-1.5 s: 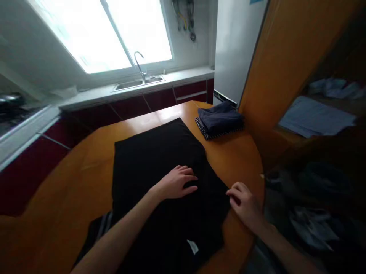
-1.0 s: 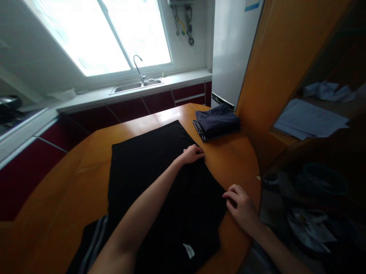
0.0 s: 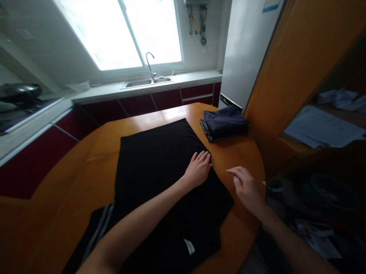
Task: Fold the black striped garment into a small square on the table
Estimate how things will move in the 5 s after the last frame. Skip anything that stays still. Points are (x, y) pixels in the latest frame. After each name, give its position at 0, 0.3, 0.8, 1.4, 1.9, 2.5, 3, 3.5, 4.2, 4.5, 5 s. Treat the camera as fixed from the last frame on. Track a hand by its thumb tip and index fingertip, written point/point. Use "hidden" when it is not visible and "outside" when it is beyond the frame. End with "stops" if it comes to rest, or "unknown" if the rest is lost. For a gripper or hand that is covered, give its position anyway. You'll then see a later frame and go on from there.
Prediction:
black shirt with striped sleeve: (163, 172) (163, 175) (161, 173) (163, 171) (163, 175) (164, 188) (184, 175) (180, 176) (177, 178) (177, 177) (173, 175)
left hand: (211, 164)/(212, 155) (215, 174)/(211, 160) (199, 161)/(202, 150) (231, 211)/(239, 192) (232, 227)/(246, 205) (187, 165)/(196, 154) (66, 261)/(66, 262) (86, 250)/(84, 259) (120, 194)/(124, 191) (113, 196)/(118, 196) (121, 208)/(124, 195)
right hand: (234, 176)/(225, 173) (204, 157)/(199, 152) (211, 151)/(205, 148) (212, 150)/(205, 147) (206, 154)/(204, 147) (210, 151)/(206, 146) (214, 154)/(213, 148) (213, 154)/(214, 149) (214, 155)/(213, 150) (204, 161)/(201, 156) (161, 212)/(155, 219)

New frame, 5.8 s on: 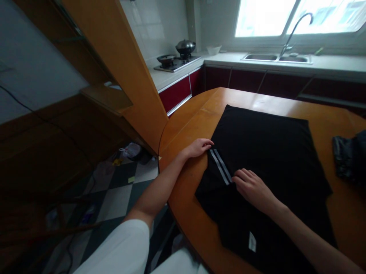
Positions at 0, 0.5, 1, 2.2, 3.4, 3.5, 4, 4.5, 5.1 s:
black shirt with striped sleeve: (265, 166) (266, 167) (266, 165) (258, 167) (256, 165) stops
left hand: (211, 146)/(214, 146) (218, 177)/(225, 164) (200, 214)/(212, 195) (228, 157)/(235, 153) (215, 138)/(212, 142) (215, 138)/(212, 141) (211, 134)/(210, 136) (214, 145)/(212, 143) (217, 149)/(216, 145)
right hand: (238, 183)/(233, 184) (237, 183)/(231, 183) (237, 183)/(231, 183) (302, 158)/(292, 153) (328, 179)/(318, 176) (327, 180)/(317, 176) stops

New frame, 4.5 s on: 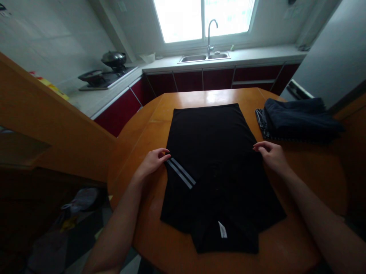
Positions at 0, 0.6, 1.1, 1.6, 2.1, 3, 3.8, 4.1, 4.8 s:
left hand: (171, 155)/(170, 153) (175, 158)/(175, 154) (181, 165)/(184, 158) (180, 169)/(186, 159) (193, 180)/(185, 162) (207, 219)/(213, 189) (203, 228)/(210, 219) (199, 203)/(202, 195) (224, 227)/(224, 196)
right hand: (258, 147)/(253, 147) (258, 147)/(253, 147) (258, 148)/(253, 148) (257, 149)/(252, 147) (239, 155)/(240, 144) (233, 172)/(226, 157) (247, 226)/(241, 222) (242, 200)/(236, 191) (229, 218)/(221, 196)

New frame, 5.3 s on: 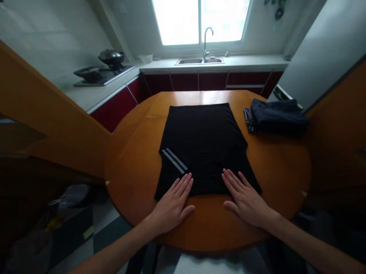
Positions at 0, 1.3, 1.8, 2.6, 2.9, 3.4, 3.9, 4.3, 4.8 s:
left hand: (194, 205)/(195, 181) (182, 188)/(197, 180) (181, 196)/(195, 183) (211, 207)/(211, 177) (209, 203)/(211, 177) (203, 204)/(204, 179) (193, 206)/(194, 181) (195, 203)/(195, 181) (200, 198)/(204, 180)
right hand: (225, 199)/(222, 176) (234, 187)/(221, 181) (239, 191)/(223, 182) (209, 201)/(207, 175) (213, 199)/(210, 175) unknown

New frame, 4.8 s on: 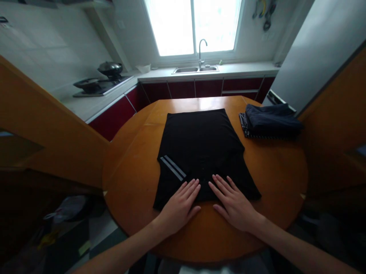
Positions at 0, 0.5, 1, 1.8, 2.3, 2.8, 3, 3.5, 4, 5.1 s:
black shirt with striped sleeve: (201, 155) (200, 154) (200, 154) (200, 152) (200, 144) (200, 143) (201, 143) (200, 143) (200, 141) (198, 135)
left hand: (199, 206)/(203, 186) (208, 208)/(212, 185) (207, 202)/(212, 184) (198, 187)/(207, 182) (194, 168)/(199, 165) (171, 165)/(173, 165) (172, 165)/(173, 168) (173, 167)/(175, 167) (171, 154)/(171, 156) (176, 131)/(175, 131)
right hand: (217, 203)/(208, 183) (216, 202)/(208, 183) (217, 199)/(208, 183) (226, 186)/(217, 184) (220, 164)/(217, 163) (233, 158)/(235, 162) (233, 159)/(234, 161) (233, 155)/(234, 159) (232, 147)/(233, 150) (221, 127)/(221, 129)

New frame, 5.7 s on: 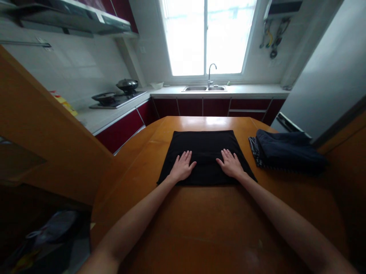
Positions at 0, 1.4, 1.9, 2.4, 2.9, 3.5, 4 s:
black shirt with striped sleeve: (205, 157) (208, 184) stops
left hand: (196, 162)/(192, 152) (152, 227)/(158, 212) (205, 193)/(209, 176) (176, 170)/(177, 168) (175, 173)/(171, 174) (174, 170)/(171, 172) (197, 193)/(203, 179)
right hand: (217, 159)/(221, 151) (265, 238)/(250, 222) (213, 192)/(210, 175) (246, 176)/(242, 174) (244, 178)/(245, 182) (245, 176)/(245, 180) (232, 193)/(223, 178)

